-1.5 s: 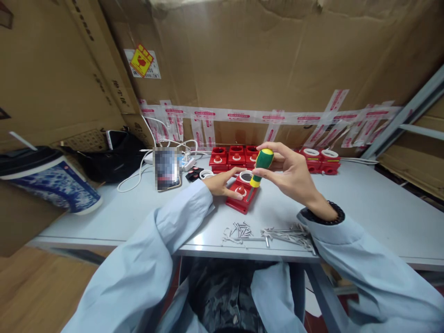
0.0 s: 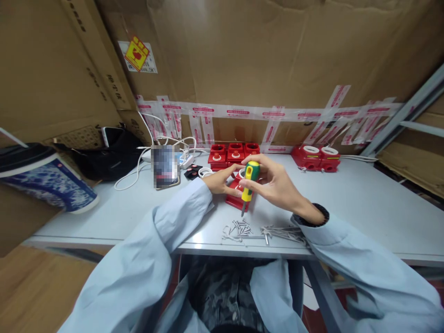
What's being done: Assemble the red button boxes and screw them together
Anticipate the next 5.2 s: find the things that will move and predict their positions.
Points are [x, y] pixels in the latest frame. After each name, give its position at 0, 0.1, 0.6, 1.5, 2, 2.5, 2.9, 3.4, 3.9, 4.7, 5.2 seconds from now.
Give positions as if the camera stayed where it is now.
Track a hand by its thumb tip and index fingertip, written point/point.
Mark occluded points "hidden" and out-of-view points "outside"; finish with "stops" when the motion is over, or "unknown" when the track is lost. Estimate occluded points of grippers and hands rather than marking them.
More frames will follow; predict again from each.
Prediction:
green and yellow screwdriver: [249, 184] [247, 186] [258, 177] [257, 170] [257, 172] [257, 171] [245, 165] [230, 161] stops
left hand: [242, 196]/[246, 170] [242, 196]/[245, 171] [241, 199]/[248, 169] [238, 203]/[247, 168] [239, 203]/[247, 168] [238, 203]/[247, 168] [238, 203]/[248, 172] [238, 203]/[249, 176] [239, 192]/[243, 170] [240, 169]/[231, 164] [242, 171]/[230, 166]
right hand: [243, 184]/[245, 163] [239, 187]/[240, 169] [250, 177]/[254, 156] [249, 174]/[265, 159] [248, 176]/[264, 161] [247, 176]/[261, 160] [236, 171]/[242, 155] [226, 153]/[221, 144] [226, 150]/[226, 142] [225, 149]/[229, 143] [220, 152]/[221, 142]

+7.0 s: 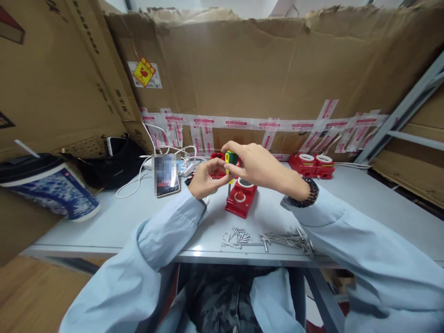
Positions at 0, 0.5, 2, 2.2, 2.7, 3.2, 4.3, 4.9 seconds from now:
green and yellow screwdriver: [231, 167] [232, 168] [228, 170] [231, 169] [228, 171] [249, 154] [292, 224] [281, 179]
left hand: [236, 175]/[229, 173] [239, 180]/[233, 177] [240, 209]/[246, 180] [240, 210]/[245, 181] [239, 209]/[246, 181] [249, 212]/[247, 178] [227, 208]/[243, 184] [274, 214]/[273, 205]
right hand: [224, 164]/[226, 154] [224, 166]/[226, 159] [218, 162]/[230, 160] [223, 159]/[231, 157] [219, 166]/[230, 166] [238, 147]/[245, 149] [295, 227]/[291, 232] [269, 182]/[267, 183]

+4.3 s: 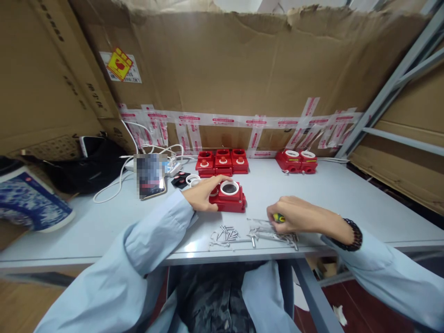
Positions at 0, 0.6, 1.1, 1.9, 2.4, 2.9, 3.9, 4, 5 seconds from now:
green and yellow screwdriver: [279, 218] [267, 176] [295, 179] [285, 198] [286, 170] [287, 180] [287, 197] [287, 197] [278, 210]
small metal hammer with chain: hidden [241, 169] [289, 141] [280, 201] stops
left hand: [216, 207]/[231, 182] [261, 210]/[261, 201] [239, 188]/[238, 196] [242, 196]/[239, 191] [237, 192]/[238, 189] [235, 186]/[232, 185] [236, 188]/[237, 187] [237, 189]/[237, 187] [238, 191]/[236, 193]
right hand: [282, 221]/[278, 226] [255, 179]/[253, 180] [280, 148]/[280, 152] [285, 199]/[287, 204] [275, 161]/[270, 150] [283, 175]/[292, 173] [281, 199]/[292, 194] [281, 198]/[292, 194] [278, 219]/[284, 219]

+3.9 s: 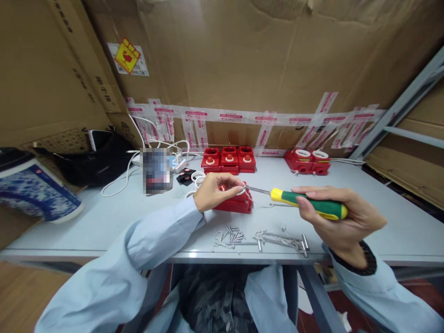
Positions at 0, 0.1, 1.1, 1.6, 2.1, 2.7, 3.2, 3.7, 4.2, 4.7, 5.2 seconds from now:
green and yellow screwdriver: [300, 201] [300, 201] [290, 215] [291, 209] [289, 209] [287, 211] [312, 202] [299, 204] [290, 206] [287, 206] [287, 206]
left hand: [243, 188]/[244, 187] [244, 189]/[244, 187] [246, 191]/[243, 193] [242, 187]/[240, 189] [244, 190]/[242, 192] [245, 191]/[242, 194] [243, 185]/[247, 177] [243, 197]/[247, 192] [243, 211]/[253, 205] [243, 211]/[252, 203] [242, 208]/[251, 199]
right hand: [293, 202]/[307, 198] [293, 202]/[307, 198] [289, 224]/[297, 225] [296, 221]/[294, 218] [296, 220]/[295, 218] [295, 222]/[292, 220] [317, 205]/[321, 201] unknown

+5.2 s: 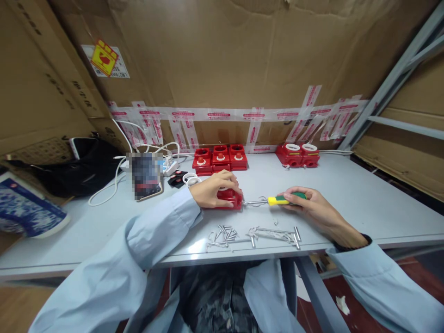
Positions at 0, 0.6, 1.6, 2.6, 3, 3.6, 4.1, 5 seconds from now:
left hand: [235, 206]/[243, 197] [236, 208]/[243, 201] [235, 210]/[242, 207] stops
right hand: [285, 194]/[285, 195] [281, 198]/[282, 197] [279, 201]/[283, 205] [283, 214]/[287, 203] [282, 211]/[286, 205] [284, 210]/[287, 204] [281, 198]/[291, 209] [280, 192]/[297, 207]

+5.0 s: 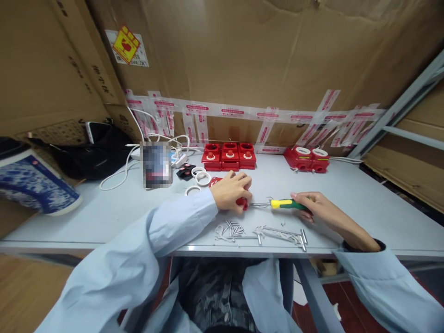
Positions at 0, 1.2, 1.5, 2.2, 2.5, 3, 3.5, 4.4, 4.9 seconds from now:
red button box with white ring: [233, 196] [233, 196] [233, 197] [233, 197] [233, 197] [233, 196] [235, 196] [236, 195] [234, 187]
left hand: [242, 209]/[246, 205] [241, 208]/[246, 204] [242, 209]/[246, 205] [241, 209]/[245, 204] [241, 209]/[245, 204] [241, 209]/[246, 204] [242, 209]/[251, 197] [241, 208]/[253, 190] [243, 200]/[250, 175]
right hand: [288, 194]/[304, 211] [286, 200]/[295, 221] [288, 199]/[297, 220] [292, 198]/[300, 217] [290, 199]/[300, 217] [290, 197]/[304, 216] [295, 198]/[310, 217] [292, 198]/[297, 218] [296, 193]/[299, 211]

